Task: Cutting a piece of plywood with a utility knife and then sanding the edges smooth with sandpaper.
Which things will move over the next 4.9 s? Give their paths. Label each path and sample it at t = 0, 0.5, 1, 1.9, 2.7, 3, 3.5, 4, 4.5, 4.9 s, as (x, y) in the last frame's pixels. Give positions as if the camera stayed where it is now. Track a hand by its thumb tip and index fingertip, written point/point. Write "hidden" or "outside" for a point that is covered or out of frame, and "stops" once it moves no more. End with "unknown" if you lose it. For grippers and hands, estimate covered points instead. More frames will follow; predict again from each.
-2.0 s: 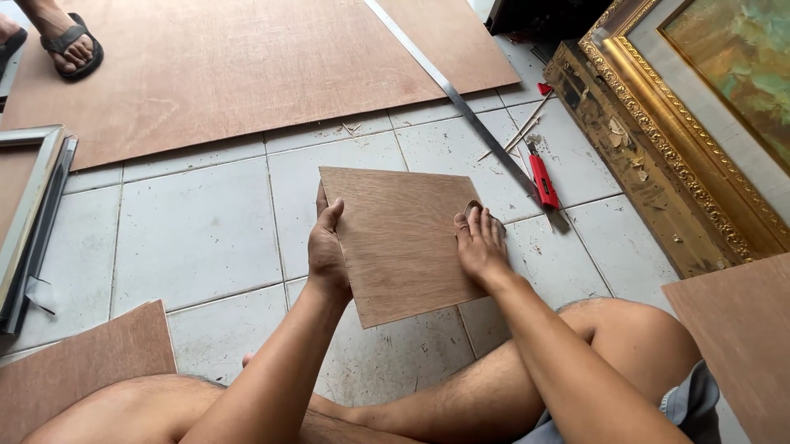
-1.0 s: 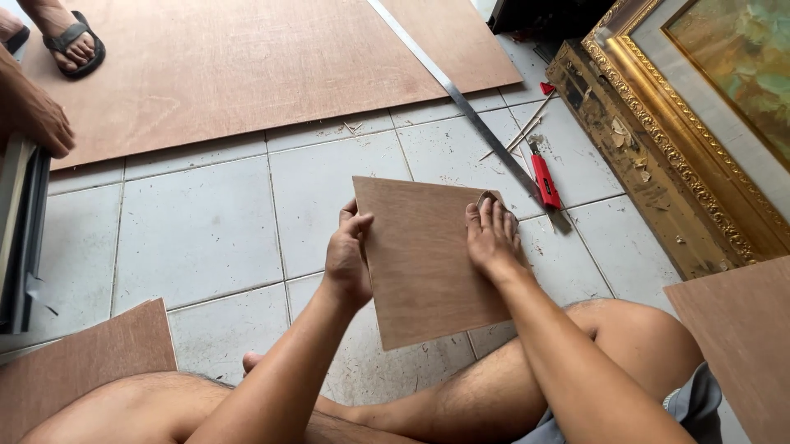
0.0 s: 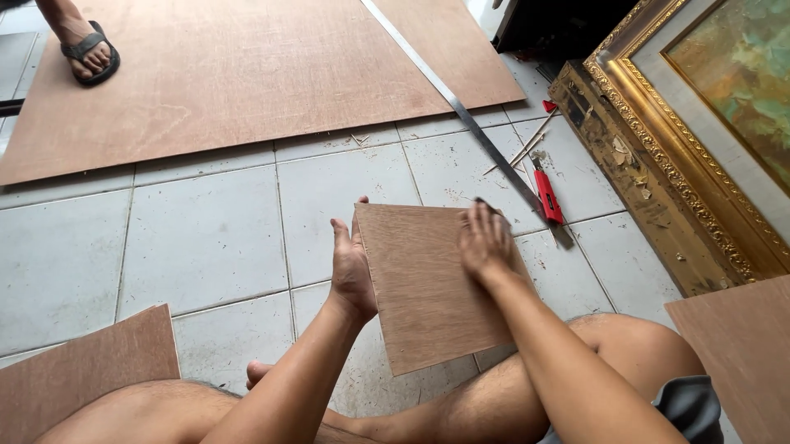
small square plywood panel: (438, 281) (434, 275) (427, 275) (431, 275) (420, 263) (425, 264) (422, 260) (416, 257) (385, 235) (363, 231)
dark piece of sandpaper: (486, 215) (452, 209) (476, 209) (485, 218) (445, 201) (441, 196) (440, 202) (375, 237) (382, 236) (421, 237)
left hand: (329, 224)/(366, 201) (313, 217)/(362, 191) (339, 206)/(356, 194) (365, 215)/(358, 206) (364, 210)/(362, 206) (373, 208)/(371, 206) (368, 208)/(366, 202) (340, 191)/(335, 188) (306, 185)/(293, 167) (284, 185)/(265, 170)
right hand: (452, 219)/(464, 202) (429, 219)/(434, 198) (446, 204)/(456, 197) (449, 232)/(463, 209) (434, 221)/(432, 182) (444, 204)/(433, 186) (427, 245)/(423, 200) (367, 267)/(364, 232) (369, 267)/(368, 228) (402, 258)/(406, 230)

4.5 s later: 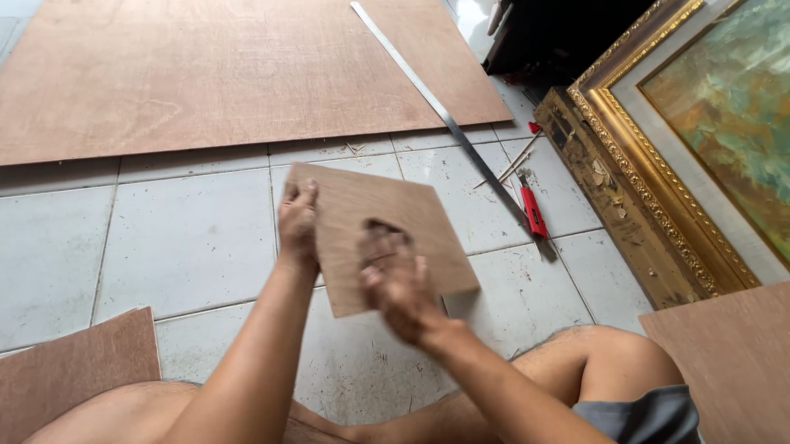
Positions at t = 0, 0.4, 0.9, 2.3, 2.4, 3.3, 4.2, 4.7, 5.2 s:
small square plywood panel: (385, 237) (364, 231) (385, 240) (408, 232) (406, 231) (407, 229) (417, 236) (399, 250) (395, 254)
dark piece of sandpaper: (385, 237) (420, 240) (479, 235) (379, 234) (426, 220) (397, 232) (401, 218) (373, 229) (345, 200)
left hand: (311, 182)/(299, 164) (290, 181)/(270, 165) (345, 214)/(342, 203) (350, 207)/(329, 184) (340, 200)/(324, 179) (334, 197)/(322, 177) (345, 199)/(339, 184) (329, 195)/(318, 179) (298, 192)/(323, 184)
right hand: (372, 267)/(371, 229) (401, 260)/(405, 233) (464, 241)/(463, 223) (375, 274)/(358, 235) (412, 245)/(407, 220) (384, 261)/(379, 230) (380, 249)/(381, 214) (363, 264)/(354, 222) (333, 226)/(334, 201)

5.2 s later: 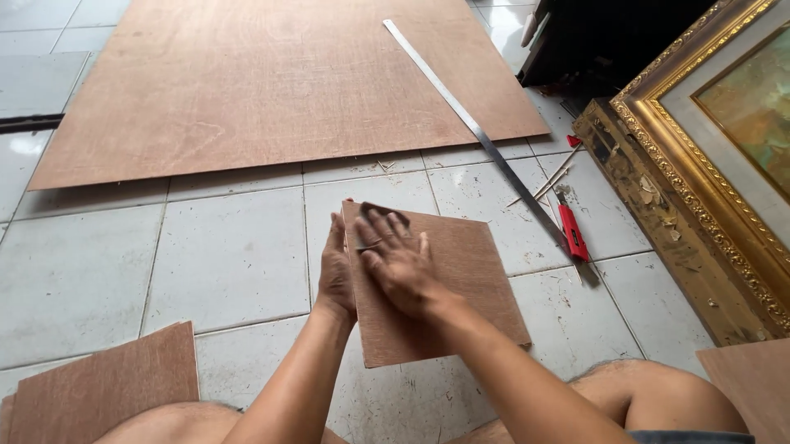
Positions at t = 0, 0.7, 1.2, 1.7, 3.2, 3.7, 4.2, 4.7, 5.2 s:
small square plywood panel: (432, 281) (432, 282) (445, 284) (440, 273) (397, 244) (402, 244) (420, 264) stops
dark piece of sandpaper: (383, 223) (458, 219) (380, 206) (407, 238) (416, 271) (442, 275) (486, 256) (497, 233) (481, 215)
left hand: (338, 217)/(362, 208) (311, 224)/(367, 200) (328, 216)/(381, 198) (361, 209)/(357, 192) (330, 202)/(315, 183) (338, 198)/(328, 183) (354, 210)/(344, 193) (339, 199)/(351, 192) (334, 205)/(362, 198)
right hand: (371, 250)/(372, 224) (424, 220)/(429, 204) (368, 234)/(365, 198) (395, 266)/(385, 232) (395, 311)/(395, 272) (408, 301)/(407, 263) (451, 249)/(452, 255) (458, 237)/(467, 217) (436, 216)/(441, 200)

